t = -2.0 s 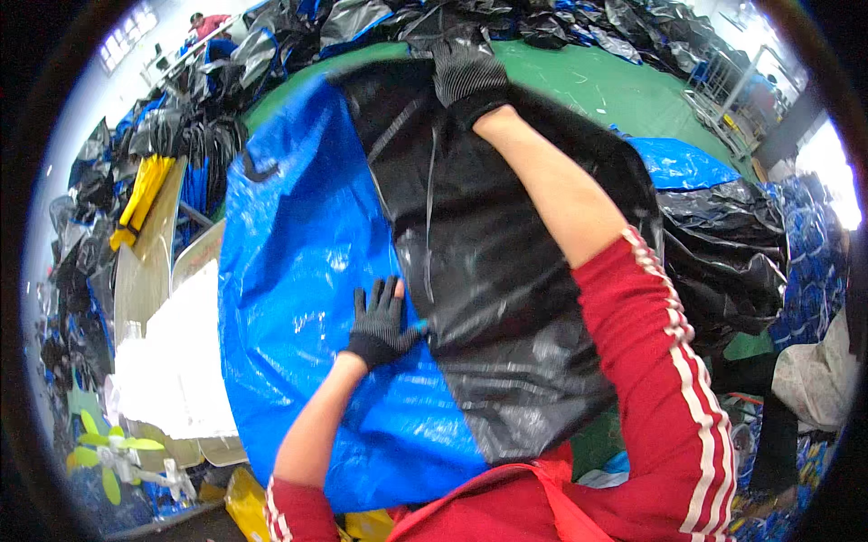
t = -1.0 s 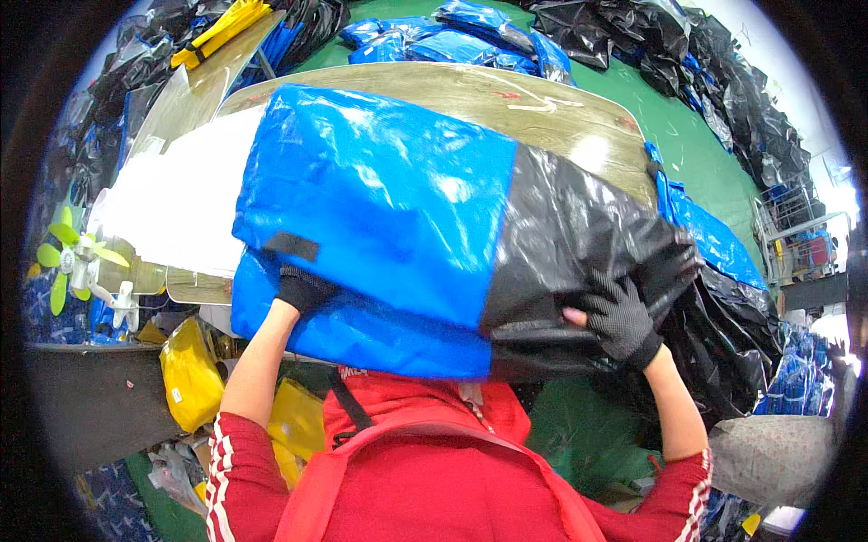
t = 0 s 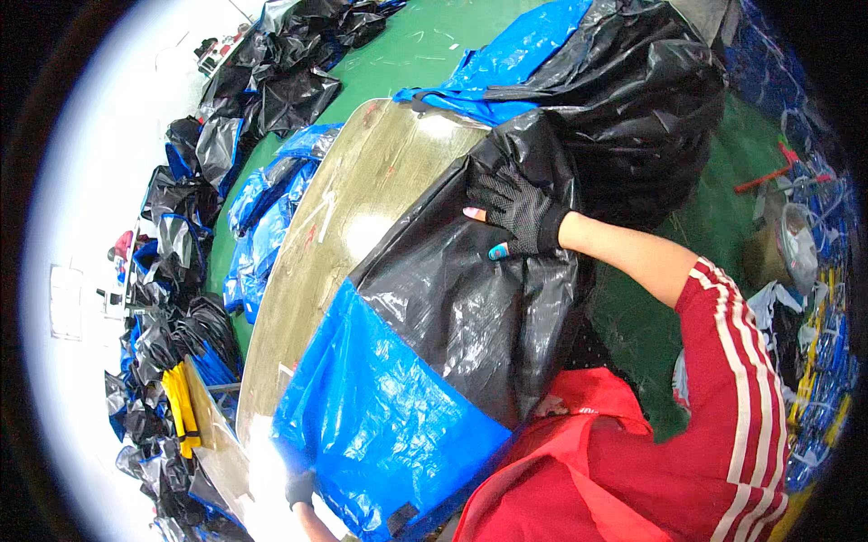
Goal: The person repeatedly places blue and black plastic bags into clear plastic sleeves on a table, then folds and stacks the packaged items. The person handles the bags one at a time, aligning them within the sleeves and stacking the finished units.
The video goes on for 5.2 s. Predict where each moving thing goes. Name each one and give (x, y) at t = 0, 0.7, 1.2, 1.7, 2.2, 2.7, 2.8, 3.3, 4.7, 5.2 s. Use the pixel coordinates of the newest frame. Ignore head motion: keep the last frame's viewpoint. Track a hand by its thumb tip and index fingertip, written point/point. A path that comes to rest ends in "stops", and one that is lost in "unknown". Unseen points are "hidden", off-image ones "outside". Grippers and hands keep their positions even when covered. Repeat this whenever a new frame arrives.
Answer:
blue and black plastic bag: (427, 352) (449, 357) (429, 330) (430, 350) (401, 366) (417, 349) (423, 349) (428, 344) (403, 404) (421, 390)
left hand: (287, 467)/(272, 457) (461, 321)/(446, 284) (505, 302)/(497, 273) (383, 436)/(386, 424) (335, 501)/(337, 498) (357, 419)/(325, 401) (381, 405)/(344, 387) (454, 327)/(413, 299) (413, 359)/(382, 336) (387, 496)/(374, 502)
right hand: (491, 252)/(463, 206) (535, 263)/(503, 227) (470, 224)/(476, 207) (473, 213)/(482, 190) (470, 196)/(484, 178) (461, 219)/(476, 192) (443, 230)/(438, 202) (475, 228)/(470, 200) (414, 405)/(376, 359) (392, 410)/(360, 381)

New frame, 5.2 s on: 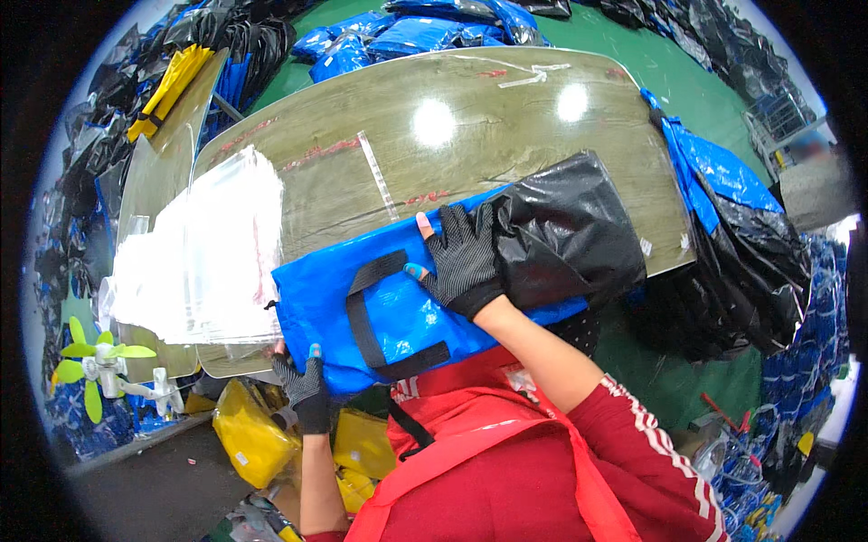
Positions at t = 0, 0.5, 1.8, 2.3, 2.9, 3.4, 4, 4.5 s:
blue and black plastic bag: (454, 278) (457, 271) (574, 298) (575, 260) (582, 297) (475, 351) (483, 342) (484, 340)
clear plastic sleeve: (325, 203) (325, 203) (325, 203) (380, 241) (386, 252) (450, 252) (496, 228) (492, 229)
left hand: (311, 342)/(283, 334) (305, 304)/(315, 270) (551, 209)/(564, 208) (426, 245)/(405, 208) (451, 267)/(444, 263) (439, 285)/(443, 260) (403, 297)/(388, 269) (390, 285)/(397, 280)
right hand: (413, 270)/(419, 217) (463, 293)/(458, 256) (637, 294)/(642, 274) (632, 278)/(622, 256) (632, 292)/(621, 271) (547, 282)/(532, 276) (536, 269)/(531, 265) (561, 263)/(555, 263)

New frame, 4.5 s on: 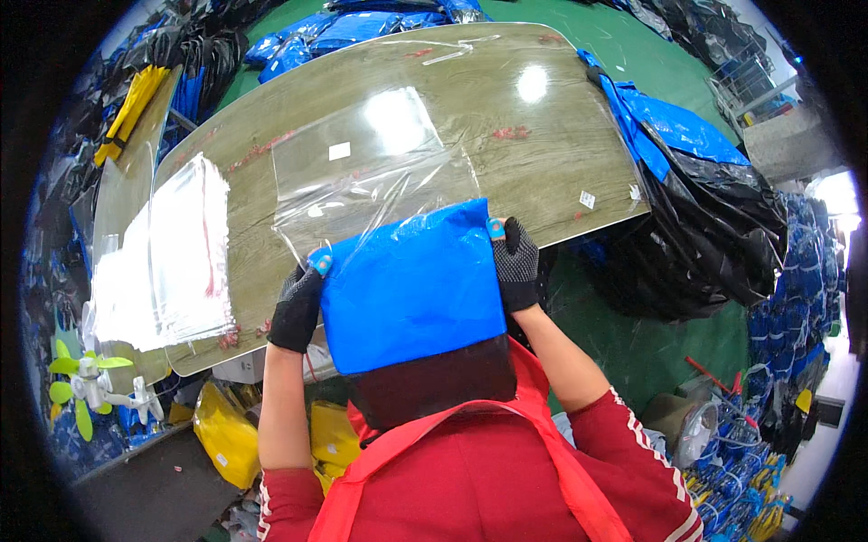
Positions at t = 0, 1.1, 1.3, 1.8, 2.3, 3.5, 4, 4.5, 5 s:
blue and black plastic bag: (418, 309) (430, 306) (430, 311) (442, 319) (439, 316) (422, 260) (425, 208) (424, 153) (433, 119)
clear plastic sleeve: (373, 183) (392, 186) (396, 198) (408, 224) (427, 259) (436, 256) hidden (751, 197) (593, 40)
left hand: (320, 263)/(332, 260) (360, 280)/(356, 262) (380, 341)/(365, 303) (362, 293)/(355, 272) (395, 370)/(381, 344) (383, 361)/(382, 349) (406, 256)/(379, 185) (359, 189)/(308, 138) (146, 143)/(192, 112)
right hand: (489, 222)/(487, 225) (497, 248)/(493, 245) (488, 315)/(480, 291) (506, 274)/(505, 273) (498, 378)/(498, 351) (521, 325)/(500, 291) (475, 252)/(468, 139) (520, 158)/(532, 120) (624, 36)/(654, 1)

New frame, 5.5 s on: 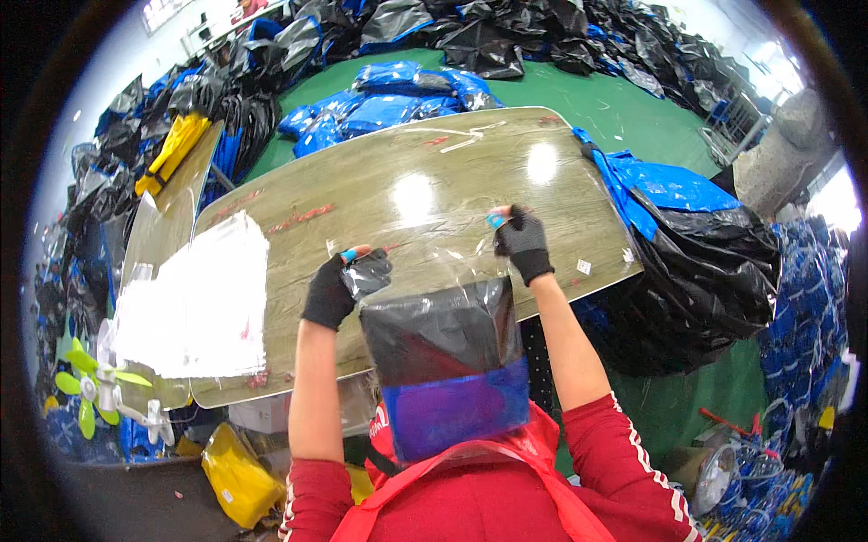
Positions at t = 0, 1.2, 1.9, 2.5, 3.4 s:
blue and black plastic bag: (445, 366) (439, 359) (460, 369) (431, 128) hidden
clear plastic sleeve: (438, 332) (433, 324) (461, 359) (431, 128) hidden
blue and black plastic bag: (685, 217) (685, 217) (685, 217) (691, 224) (600, 227)
left hand: (346, 245)/(367, 242) (331, 244)/(348, 251) (400, 304)/(396, 269) (349, 173)/(368, 168) (357, 225)/(386, 234)
right hand: (498, 204)/(499, 202) (498, 210)/(490, 213) (477, 307)/(464, 267) (649, 223)/(653, 222) (687, 368)/(687, 357)

